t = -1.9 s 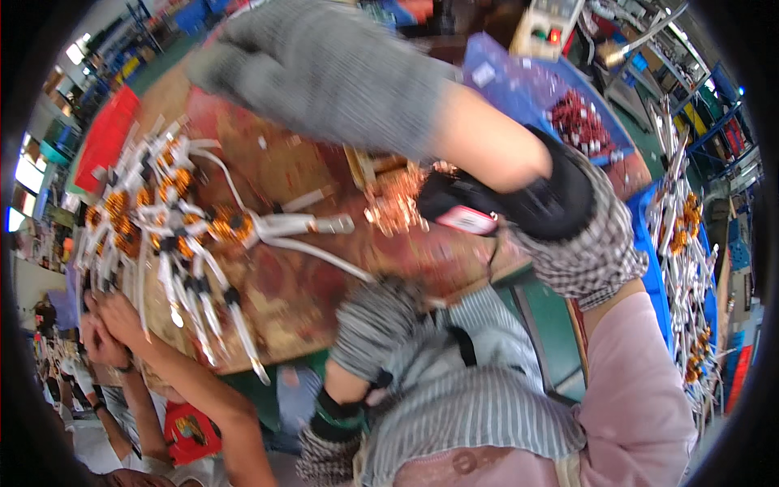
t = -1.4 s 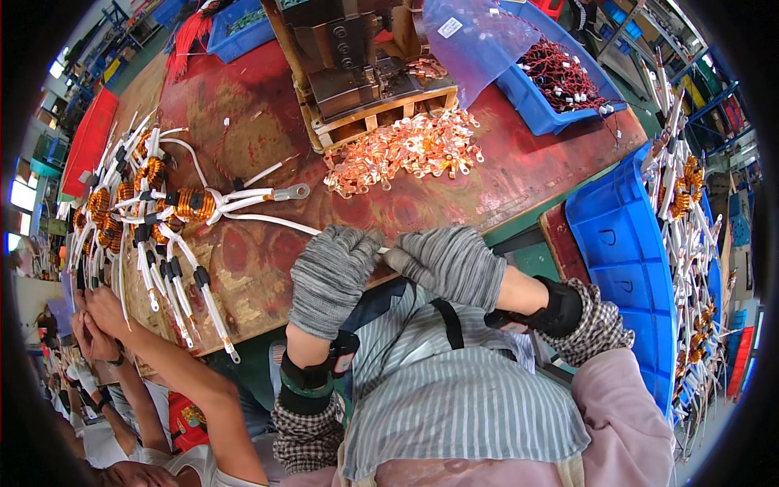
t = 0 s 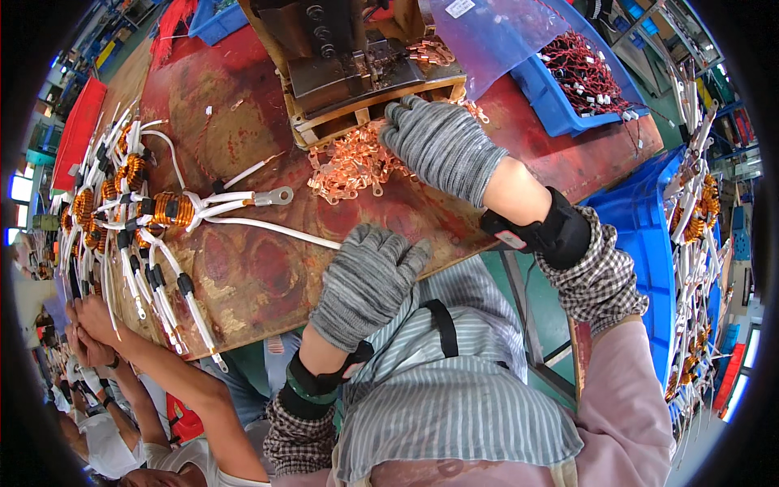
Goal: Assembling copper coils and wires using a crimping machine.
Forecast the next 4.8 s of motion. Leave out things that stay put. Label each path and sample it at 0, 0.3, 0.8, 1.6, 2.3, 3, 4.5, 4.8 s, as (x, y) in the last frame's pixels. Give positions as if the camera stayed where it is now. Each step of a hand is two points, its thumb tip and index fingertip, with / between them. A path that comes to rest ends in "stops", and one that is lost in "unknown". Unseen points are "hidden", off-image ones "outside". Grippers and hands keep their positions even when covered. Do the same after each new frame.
copper coil assembly with white wires: (172, 209) (174, 208) (174, 208) (179, 206) (153, 172) (160, 172) (173, 182) (180, 189)
copper ring terminal: hidden (415, 153) (425, 242) (422, 239) (364, 197) (342, 160) (361, 152) (367, 168)
left hand: (406, 271)/(420, 248) (408, 255)/(419, 227) (405, 254)/(401, 237) (173, 223)/(163, 181) (141, 180)/(134, 157) (153, 207)/(144, 167) (165, 150)/(161, 150) (173, 164)/(171, 164)
right hand: (405, 143)/(393, 130) (432, 159)/(425, 147) (444, 238)/(431, 228) (439, 239)/(424, 233) (384, 195)/(371, 191) (349, 160)/(341, 151) (379, 144)/(371, 139) (384, 161)/(378, 156)

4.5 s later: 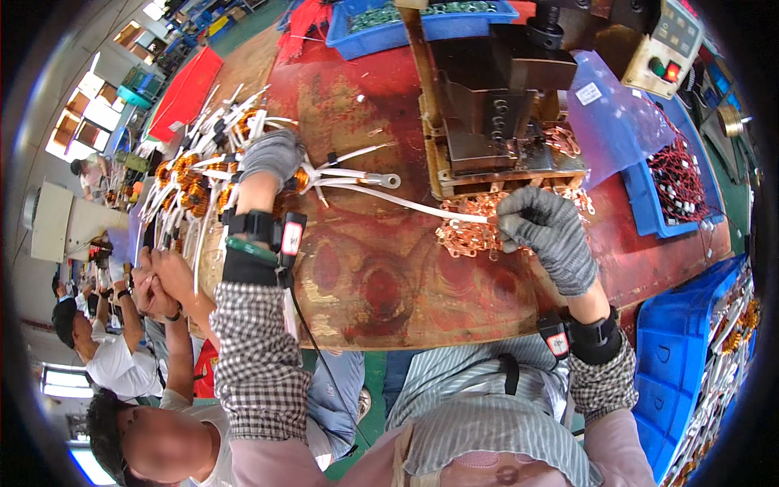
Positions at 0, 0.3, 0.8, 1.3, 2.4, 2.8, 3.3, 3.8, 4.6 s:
copper coil assembly with white wires: (296, 178) (296, 185) (276, 157) (275, 199) (286, 187) (302, 181) (309, 180) (307, 182) (292, 193)
copper ring terminal: (493, 220) (493, 234) (508, 241) (523, 219) (505, 148) (509, 140) (511, 138) (506, 138) (517, 200)
left hand: (296, 147)/(290, 144) (296, 159)/(293, 158) (278, 160)/(287, 132) (262, 202)/(277, 170) (416, 157)/(435, 138) (416, 145)/(435, 125) (411, 145)/(418, 128) (408, 147)/(430, 124) (412, 199)/(434, 179)
right hand: (510, 220)/(504, 211) (508, 233)/(504, 226) (522, 245)/(518, 237) (537, 219)/(534, 210) (529, 148)/(520, 140) (524, 132)/(515, 125) (523, 129)/(515, 123) (545, 124)/(540, 123) (557, 186)/(533, 197)

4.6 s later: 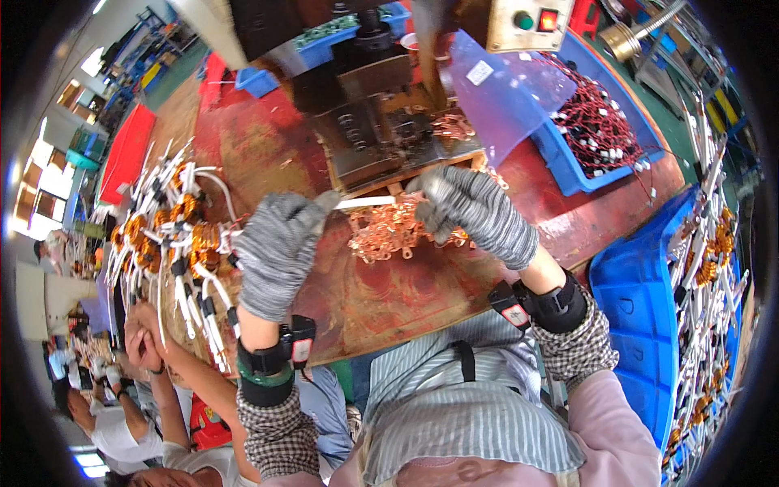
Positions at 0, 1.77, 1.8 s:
copper coil assembly with white wires: (209, 239) (206, 324) (194, 334)
left hand: (315, 221)/(329, 198) (302, 348)/(261, 316) (302, 383)/(265, 352)
right hand: (443, 174)/(426, 191) (228, 419)/(207, 331) (208, 450)/(182, 381)

